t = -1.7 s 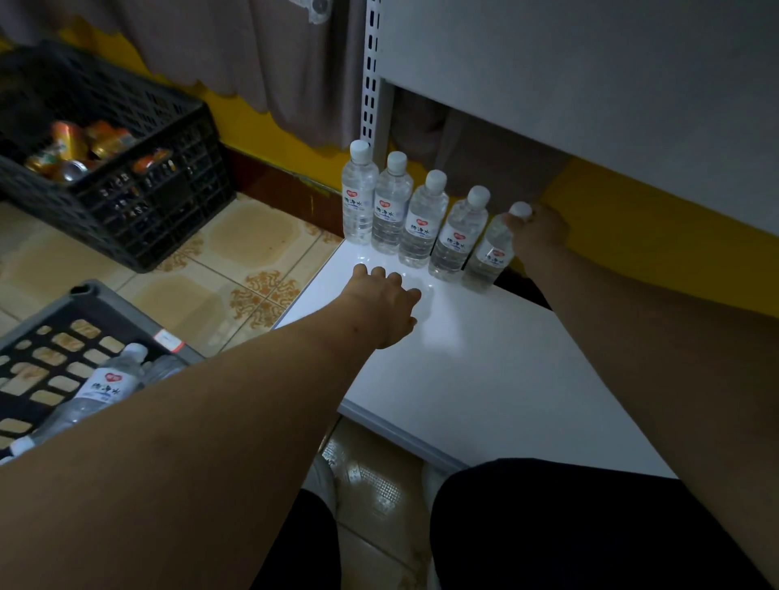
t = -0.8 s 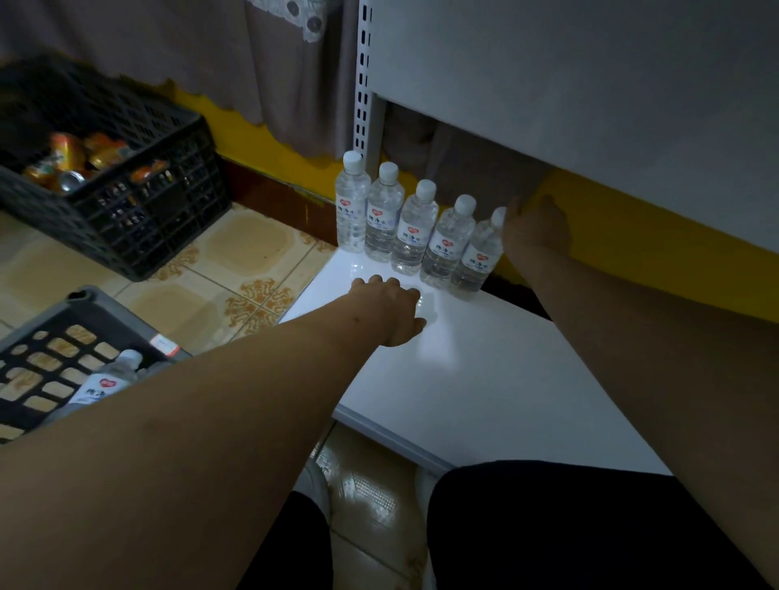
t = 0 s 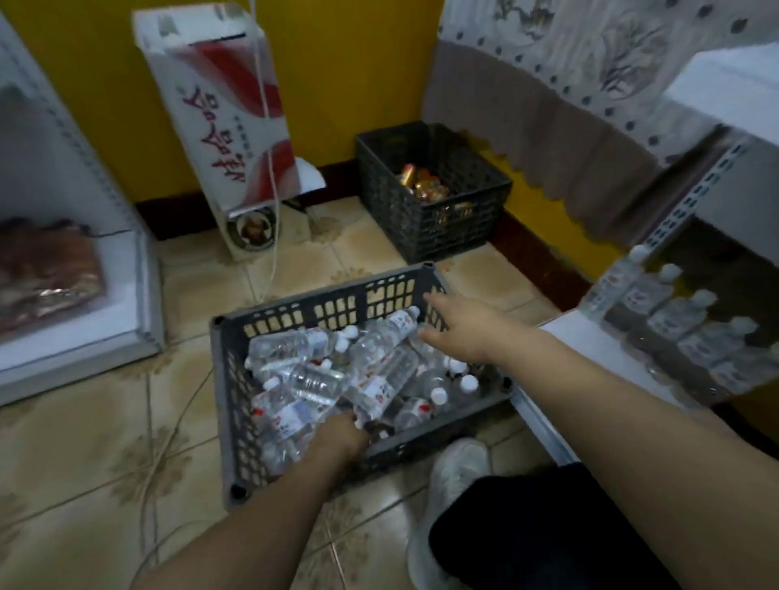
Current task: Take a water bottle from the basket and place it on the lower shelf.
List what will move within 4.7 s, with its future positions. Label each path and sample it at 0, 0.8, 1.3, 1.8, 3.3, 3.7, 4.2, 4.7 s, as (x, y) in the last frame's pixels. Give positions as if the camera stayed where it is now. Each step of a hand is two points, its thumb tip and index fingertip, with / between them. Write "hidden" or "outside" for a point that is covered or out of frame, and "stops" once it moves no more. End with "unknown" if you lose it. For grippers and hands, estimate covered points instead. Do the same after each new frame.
clear water bottle with white heart label: (382, 383) (382, 383) (385, 361) (420, 265) outside outside outside outside
left hand: (371, 427)/(363, 427) (384, 427)/(366, 428) (374, 345)/(356, 354) (391, 211)/(396, 210) outside (689, 384)/(701, 357) (680, 407)/(695, 383) (685, 414)/(698, 390)
right hand: (414, 326)/(424, 288) (395, 361)/(403, 335) (408, 346)/(418, 330) (419, 334)/(429, 299) outside outside outside outside

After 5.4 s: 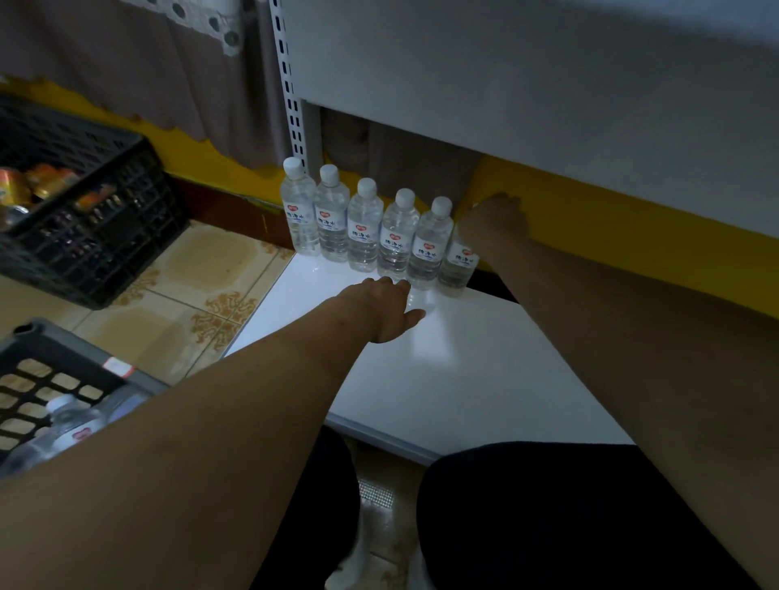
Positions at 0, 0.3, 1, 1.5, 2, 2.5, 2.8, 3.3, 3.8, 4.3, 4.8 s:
clear water bottle with white heart label: outside outside outside outside outside outside (203, 366) (558, 251) (518, 250) (501, 266) (502, 261)
left hand: (422, 309)/(403, 281) (380, 287)/(370, 244) outside outside outside outside (149, 397)/(159, 366) (491, 276)/(462, 259) (427, 301)/(416, 265) (442, 312)/(434, 278) (435, 323)/(426, 284)
right hand: (470, 203)/(501, 203) (348, 176)/(387, 155) outside outside outside outside (335, 195)/(316, 231) (630, 184)/(619, 208) (521, 210)/(541, 202) (503, 230)/(521, 231) (500, 225)/(521, 225)

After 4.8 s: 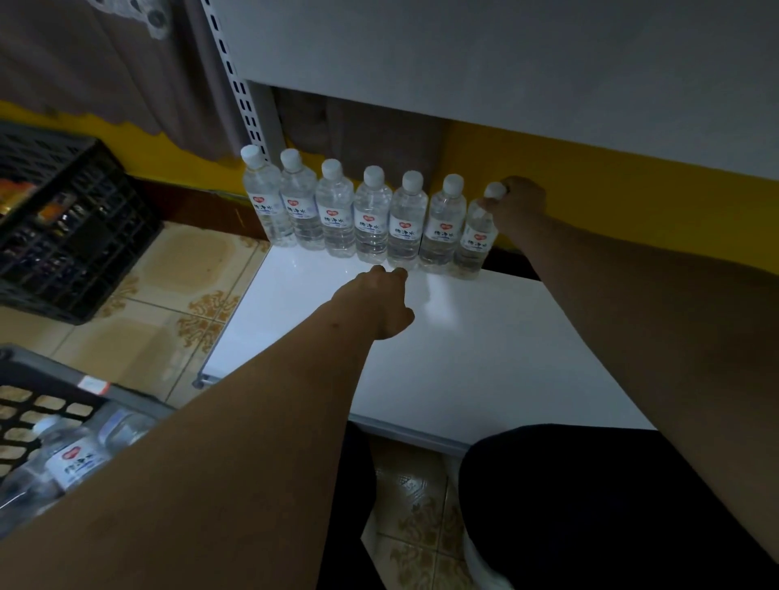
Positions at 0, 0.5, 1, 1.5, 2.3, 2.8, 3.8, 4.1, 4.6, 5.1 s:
clear water bottle with white heart label: outside outside outside outside outside outside outside (430, 340) (526, 282) (521, 239)
left hand: (411, 307)/(400, 267) (419, 311)/(409, 271) (433, 282)/(416, 245) (93, 541)/(101, 524) outside outside outside (375, 451)/(377, 283) (498, 352)/(475, 286) (455, 340)/(440, 304)
right hand: (474, 195)/(497, 193) (467, 200)/(496, 198) (421, 163)/(451, 153) outside outside outside (143, 246)/(163, 288) (494, 234)/(495, 246) (548, 206)/(558, 222) (523, 188)/(551, 185)

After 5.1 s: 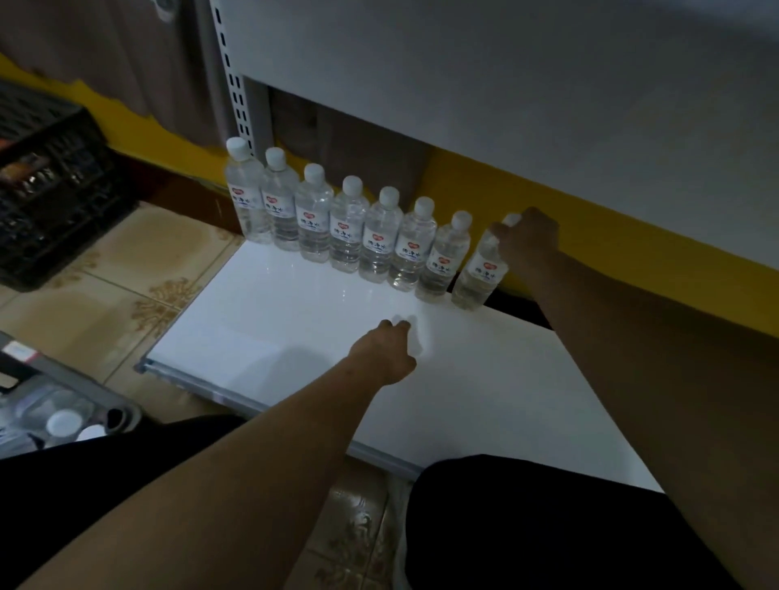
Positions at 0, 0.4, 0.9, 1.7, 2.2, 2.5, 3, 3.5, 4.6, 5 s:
clear water bottle with white heart label: (486, 266) (477, 269) (474, 270) (508, 268) stops
clear water bottle with white heart label: outside outside outside outside outside outside outside outside (216, 305) (484, 312)
left hand: (412, 355)/(403, 318) (426, 340)/(424, 305) (423, 339)/(421, 304) (386, 310)/(373, 262) outside outside outside outside/(6, 493) (110, 390)/(114, 279) (444, 380)/(419, 335)
right hand: (493, 219)/(519, 220) (483, 231)/(507, 232) (481, 232)/(503, 236) (468, 195)/(506, 202) outside outside outside outside (310, 233)/(297, 263) (553, 265)/(530, 268)

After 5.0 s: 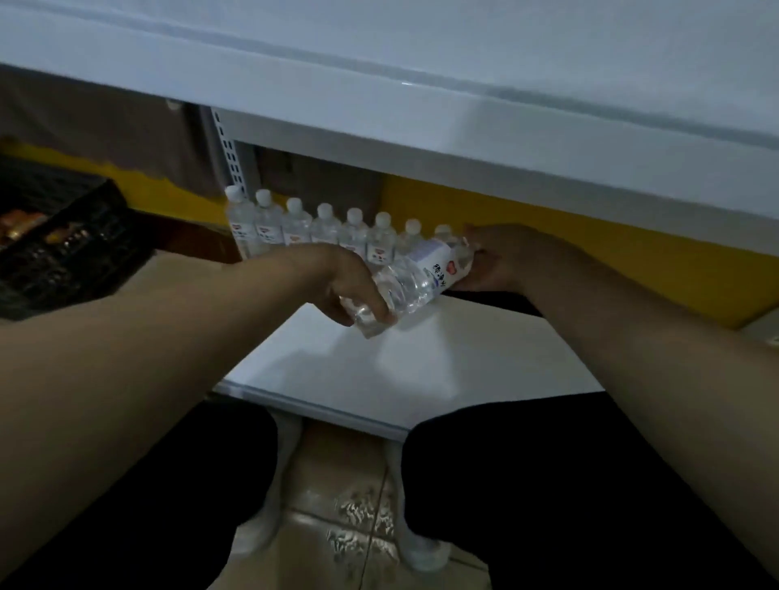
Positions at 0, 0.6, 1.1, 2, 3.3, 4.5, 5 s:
clear water bottle with white heart label: (414, 280) (478, 270) (468, 271) (461, 268) hidden (463, 263) (463, 263)
clear water bottle with white heart label: (34, 428) (34, 428) (34, 428) (34, 428) (34, 428) (122, 338) (399, 316)
left hand: (388, 326)/(374, 305) (417, 261)/(418, 223) (417, 274)/(417, 223) (418, 274)/(414, 240) (91, 443)/(92, 454) outside (351, 242)/(357, 236)
right hand: (459, 242)/(447, 247) (479, 237)/(508, 232) (470, 243)/(498, 241) (456, 239)/(489, 239) (55, 404)/(69, 386) (170, 268)/(180, 285) (424, 310)/(406, 311)

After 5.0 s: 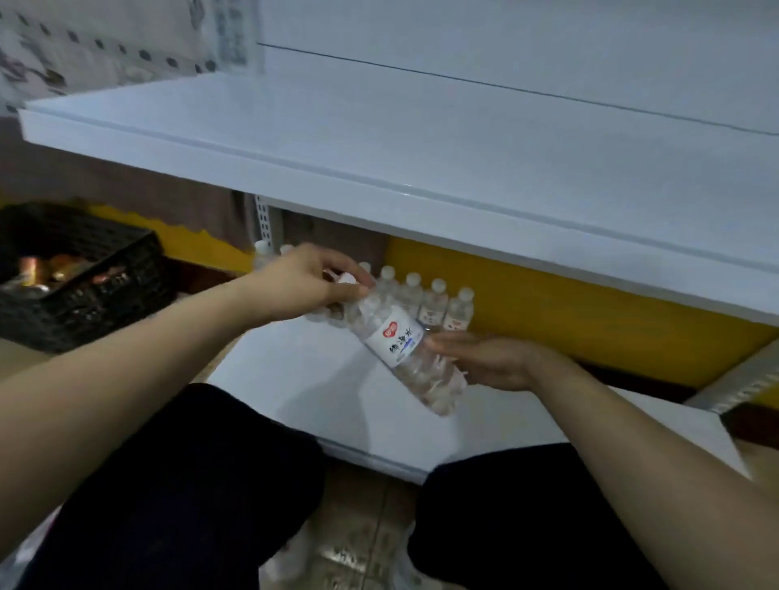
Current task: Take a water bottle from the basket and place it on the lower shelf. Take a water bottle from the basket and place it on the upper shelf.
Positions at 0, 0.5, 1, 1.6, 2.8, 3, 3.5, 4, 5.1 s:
clear water bottle with white heart label: (403, 346) (470, 371) (493, 323) (482, 327) hidden hidden hidden hidden hidden
clear water bottle with red-and-white label: hidden hidden hidden hidden hidden (126, 462) (126, 462) (124, 466) (56, 474)
left hand: (370, 289)/(374, 286) (488, 329)/(500, 300) (435, 322)/(434, 301) (434, 321)/(426, 297) (329, 312)/(328, 296) (183, 419)/(183, 421) (58, 576)/(61, 578) (130, 463)/(136, 476) outside
right hand: (422, 343)/(408, 345) (458, 358)/(470, 347) (483, 318)/(505, 305) (479, 298)/(498, 308) (332, 253)/(348, 253) (178, 276)/(210, 271) (46, 471)/(69, 441) (109, 441)/(135, 438) (58, 510)/(88, 460)

